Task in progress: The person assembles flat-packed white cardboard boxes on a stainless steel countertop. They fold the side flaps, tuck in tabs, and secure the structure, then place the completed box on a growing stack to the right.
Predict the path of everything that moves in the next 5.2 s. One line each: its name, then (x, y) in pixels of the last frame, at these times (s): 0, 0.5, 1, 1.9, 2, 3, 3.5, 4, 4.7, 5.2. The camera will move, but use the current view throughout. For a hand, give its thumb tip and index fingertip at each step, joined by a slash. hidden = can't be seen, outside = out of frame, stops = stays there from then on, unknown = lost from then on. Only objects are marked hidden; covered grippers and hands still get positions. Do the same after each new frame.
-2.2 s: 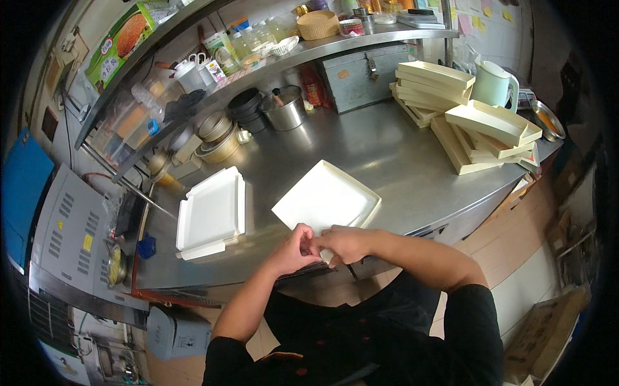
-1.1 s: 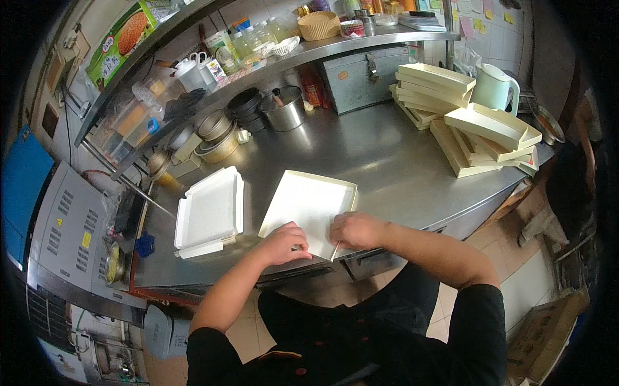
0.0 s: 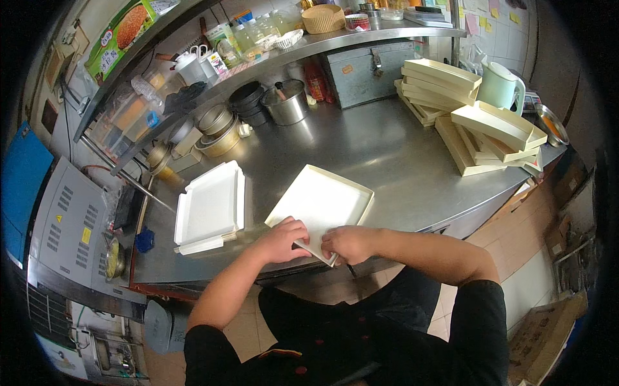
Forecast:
cream and white cardboard box: (321, 208) (321, 207) (318, 209) (416, 170) (436, 165) (498, 125) stops
cream and white cardboard box: (210, 207) (210, 207) (210, 207) (210, 207) (210, 207) (210, 207) (209, 207) (208, 205) (328, 189) (322, 178)
left hand: (308, 256)/(305, 243) (308, 256)/(305, 242) (318, 268)/(319, 257) (398, 274)/(406, 267) (386, 272)/(393, 265) (221, 239)/(223, 233) (220, 238)/(223, 233) (213, 219)/(214, 219) (323, 237)/(322, 232) (300, 228)/(301, 223)
right hand: (338, 264)/(329, 257) (339, 264)/(335, 260) (340, 267)/(336, 264) (480, 212)/(469, 190) (503, 205)/(490, 183) (422, 212)/(416, 202) (392, 222)/(391, 215) (391, 222)/(390, 215) (360, 230)/(363, 221) (326, 219)/(324, 214)

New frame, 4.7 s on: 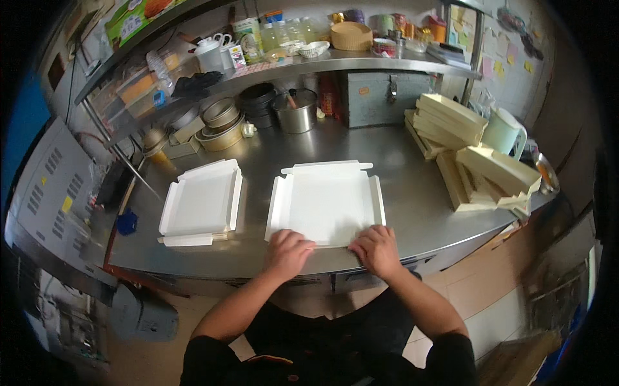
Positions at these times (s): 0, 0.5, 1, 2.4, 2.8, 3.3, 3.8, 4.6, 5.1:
cream and white cardboard box: (326, 205) (322, 192) (318, 194) (314, 197) (311, 196) (307, 194) (302, 194) stops
left hand: (313, 250)/(313, 245) (291, 239)/(292, 234) (299, 242)/(298, 235) (301, 254)/(300, 242) (309, 256)/(309, 242) (309, 260)/(298, 249) (305, 262)/(296, 250) (308, 265)/(302, 257) (310, 258)/(304, 248)
right hand: (351, 249)/(354, 241) (318, 233)/(317, 228) (311, 241)/(312, 237) (314, 251)/(314, 247) (317, 252)/(317, 235) (316, 258)/(316, 241) (315, 261)/(315, 244) (319, 265)/(321, 251) (319, 254)/(320, 245)

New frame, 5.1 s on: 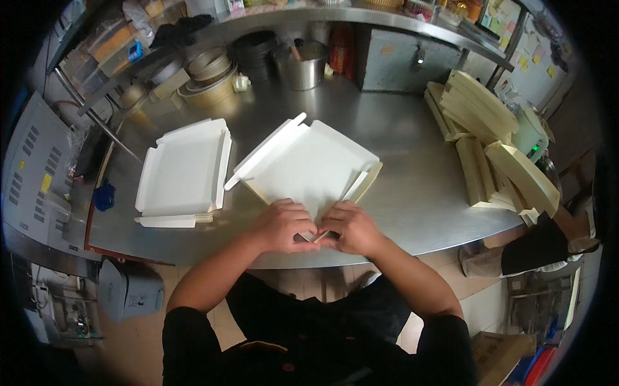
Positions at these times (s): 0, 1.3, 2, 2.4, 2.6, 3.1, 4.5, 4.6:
cream and white cardboard box: (307, 171) (344, 192) (338, 188) (342, 190) (333, 192) (335, 194) (334, 200) (327, 208)
left hand: (311, 246)/(305, 233) (325, 256)/(320, 237) (316, 245)/(311, 244) (319, 256)/(321, 249) (302, 246)/(302, 236) (303, 246)/(302, 232) (296, 243)/(304, 238) (303, 246)/(307, 244)
right hand: (322, 241)/(325, 231) (346, 248)/(342, 244) (378, 220)/(380, 210) (335, 250)/(332, 245) (340, 255)/(338, 251) (338, 254)/(333, 252) (336, 252)/(343, 245) (329, 259)/(334, 249)

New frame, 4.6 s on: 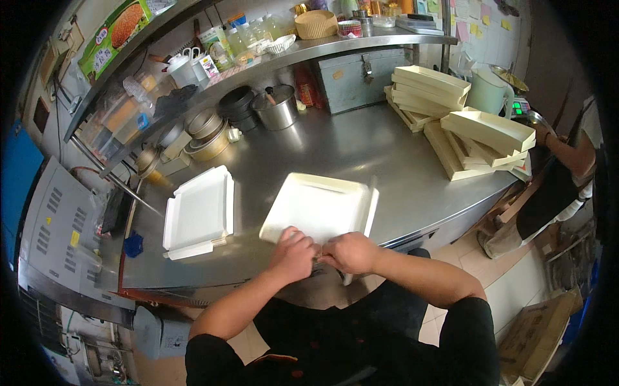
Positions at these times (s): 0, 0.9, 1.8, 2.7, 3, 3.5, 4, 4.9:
cream and white cardboard box: (318, 216) (320, 215) (320, 195) (312, 196) (307, 195) (296, 201) (298, 206) (303, 206)
left hand: (305, 252)/(308, 250) (298, 267)/(294, 249) (303, 235)/(299, 235) (310, 255)/(307, 246) (311, 249)/(308, 237) (298, 259)/(297, 244) (310, 255)/(300, 242) (307, 263)/(301, 251)
right hand: (328, 258)/(333, 250) (364, 248)/(364, 220) (337, 228)/(334, 221) (318, 246)/(317, 240) (321, 247)/(318, 243) (323, 249)/(316, 242) (319, 251)/(317, 243) (320, 257)/(319, 250)

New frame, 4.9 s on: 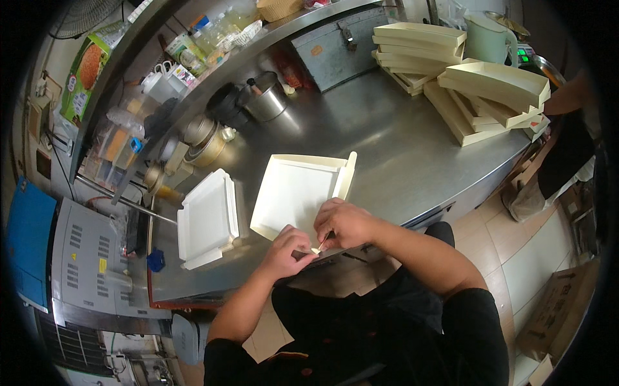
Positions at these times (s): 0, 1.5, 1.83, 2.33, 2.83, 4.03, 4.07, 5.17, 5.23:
cream and white cardboard box: (301, 199) (304, 199) (304, 197) (310, 192) (336, 216) (328, 209) stops
left hand: (315, 257)/(306, 246) (323, 253)/(314, 248) (327, 252)/(317, 247) (304, 245)/(303, 240) (288, 234)/(292, 232) (333, 274)/(330, 244) (335, 273)/(331, 243) (313, 261)/(315, 251) (314, 261)/(315, 250)
right hand: (327, 250)/(325, 242) (334, 248)/(331, 239) (336, 250)/(331, 241) (339, 222)/(338, 216) (361, 219)/(343, 209) (341, 272)/(334, 259) (340, 271)/(332, 258) (339, 276)/(339, 267) (339, 276)/(339, 268)

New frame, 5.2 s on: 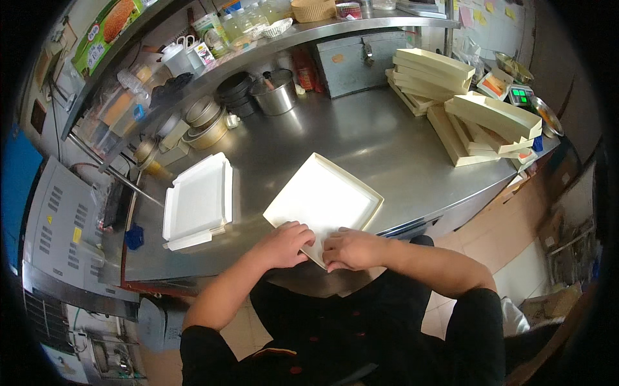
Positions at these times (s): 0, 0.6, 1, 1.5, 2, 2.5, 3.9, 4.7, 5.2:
cream and white cardboard box: (323, 205) (322, 206) (320, 204) (349, 200) (519, 94) (497, 110) stops
left hand: (305, 256)/(308, 245) (310, 261)/(312, 252) (320, 267)/(316, 260) (358, 254)/(360, 240) (224, 222)/(216, 205) (220, 226)/(221, 225) (217, 226)/(217, 224) (222, 225)/(222, 225) (224, 225)/(229, 223)
right hand: (330, 272)/(330, 264) (332, 273)/(333, 265) (332, 267)/(331, 258) (389, 240)/(386, 228) (556, 134)/(560, 112) (468, 170)/(462, 157) (394, 208)/(389, 203) stops

